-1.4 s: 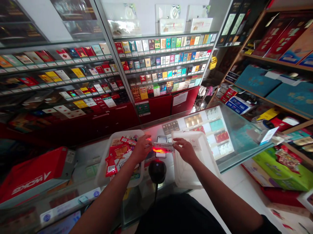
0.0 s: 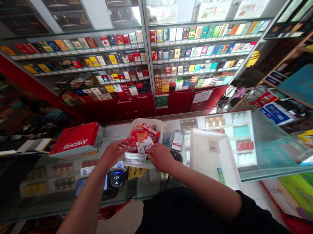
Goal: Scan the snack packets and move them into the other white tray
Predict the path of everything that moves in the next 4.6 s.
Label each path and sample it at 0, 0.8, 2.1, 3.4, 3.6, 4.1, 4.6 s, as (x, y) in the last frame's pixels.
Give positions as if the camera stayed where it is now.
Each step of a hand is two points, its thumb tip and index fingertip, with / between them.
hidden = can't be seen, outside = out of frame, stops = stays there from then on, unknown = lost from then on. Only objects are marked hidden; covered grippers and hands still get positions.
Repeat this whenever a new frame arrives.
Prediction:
small green gum pack: (221, 175) hidden (214, 165) (218, 145) (211, 145) (201, 144) (199, 143)
left hand: (130, 146)/(129, 146) (188, 154)/(187, 155) (218, 157)/(216, 167) (213, 145)/(207, 143) (206, 143)/(202, 140) (194, 141)/(191, 138) (192, 140)/(188, 139)
right hand: (150, 155)/(151, 157) (216, 153)/(214, 153) (215, 165)/(217, 165) (226, 147)/(223, 146) (218, 146)/(215, 147) (209, 144)/(206, 148) (204, 145)/(202, 145)

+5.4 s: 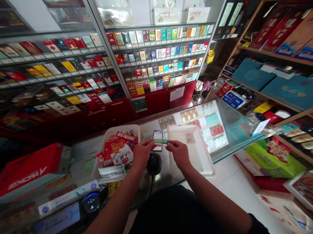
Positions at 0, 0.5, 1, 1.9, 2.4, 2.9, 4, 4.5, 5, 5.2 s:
small green gum pack: (160, 141) (158, 142) (156, 145) (148, 141) (133, 146) hidden (136, 146) stops
small orange snack packet with a pale back: (191, 137) (191, 137) (191, 137) (191, 137) (191, 137) (191, 137) hidden (189, 134) (188, 131) (187, 132)
left hand: (156, 141)/(155, 140) (146, 142)/(149, 141) (146, 145)/(150, 145) (137, 144)/(141, 143) (125, 154)/(128, 152) (125, 155)/(127, 153) (181, 136)/(178, 136) (190, 129)/(188, 133) (190, 127)/(189, 130) (191, 127)/(190, 131)
right hand: (167, 144)/(167, 141) (165, 146)/(163, 142) (164, 149)/(163, 144) (157, 144)/(154, 140) (136, 139)/(134, 144) unknown

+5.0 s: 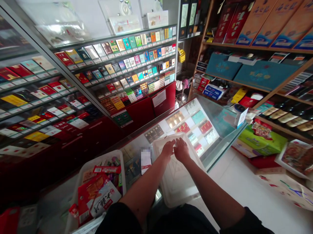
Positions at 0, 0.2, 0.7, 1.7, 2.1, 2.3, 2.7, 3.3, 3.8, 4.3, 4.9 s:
small orange snack packet with a pale back: (175, 142) (175, 144) (174, 144) (168, 150) (157, 159) (153, 162) (147, 167) (145, 170) (140, 170) (139, 170) (137, 166)
left hand: (176, 139)/(176, 142) (177, 139)/(178, 142) (175, 140)/(175, 144) (165, 148)/(165, 150) (151, 157)/(153, 157) (146, 161)/(149, 159) (140, 168)/(142, 160) (139, 171)/(141, 164) (137, 174)/(136, 164) (134, 165)/(132, 167) (137, 167)/(136, 166)
right hand: (176, 148)/(176, 140) (175, 148)/(173, 142) (176, 149)/(177, 142) (171, 154)/(173, 143) (166, 154)/(166, 153) (163, 157)/(163, 156) (158, 160)/(158, 159) (156, 157)/(156, 162) (153, 163)/(155, 160) (145, 175)/(146, 160) (147, 165)/(147, 163)

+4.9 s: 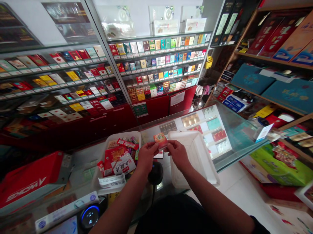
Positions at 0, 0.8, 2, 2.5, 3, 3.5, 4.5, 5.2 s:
small orange snack packet with a pale back: (161, 140) (156, 144) (145, 145) (129, 151) (129, 158) stops
left hand: (159, 143)/(156, 144) (151, 150)/(153, 146) (140, 151)/(139, 148) (121, 157)/(119, 156) (119, 160)/(117, 158) (124, 161)/(122, 159) (133, 170)/(135, 176) (132, 175)/(133, 185)
right hand: (167, 143)/(166, 143) (161, 151)/(157, 150) (148, 154)/(145, 152) (126, 169)/(125, 160) (127, 169)/(129, 166) (131, 167)/(130, 162) (164, 160)/(162, 159) (169, 163)/(169, 167)

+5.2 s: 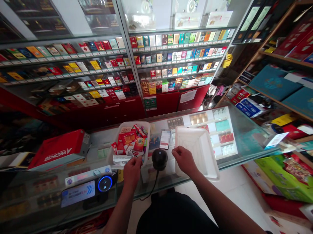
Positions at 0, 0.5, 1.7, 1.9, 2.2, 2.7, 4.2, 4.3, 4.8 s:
long white snack packet: (121, 159) (121, 159) (115, 163) (115, 164) (114, 162) (121, 154) (164, 146) stops
left hand: (141, 156)/(141, 165) (129, 160)/(131, 165) (111, 160)/(115, 154) (111, 161)/(115, 158) (111, 159)/(113, 159) (120, 152)/(123, 153) (155, 143)/(157, 144) stops
right hand: (174, 151)/(174, 155) (164, 154)/(166, 165) (133, 160)/(132, 156) (133, 160)/(130, 159) (133, 156)/(131, 156) (143, 146)/(143, 148) (176, 143)/(173, 144) stops

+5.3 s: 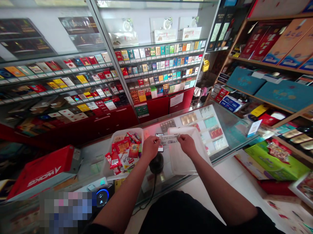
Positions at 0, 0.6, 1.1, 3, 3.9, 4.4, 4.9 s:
long white snack packet: (169, 139) (189, 150) stops
small orange snack packet with a pale back: hidden hidden hidden (131, 150) (139, 139) (156, 137) (165, 138)
left hand: (159, 140)/(161, 143) (190, 160)/(191, 159) (187, 160)/(188, 160) (128, 154)/(129, 154) (138, 145)/(134, 146) (154, 142)/(151, 142) (164, 143)/(159, 140)
right hand: (178, 137)/(179, 142) (192, 143)/(193, 140) (191, 144)/(192, 138) (130, 155)/(129, 155) (145, 144)/(145, 140) (160, 140)/(161, 136) (171, 139)/(170, 139)

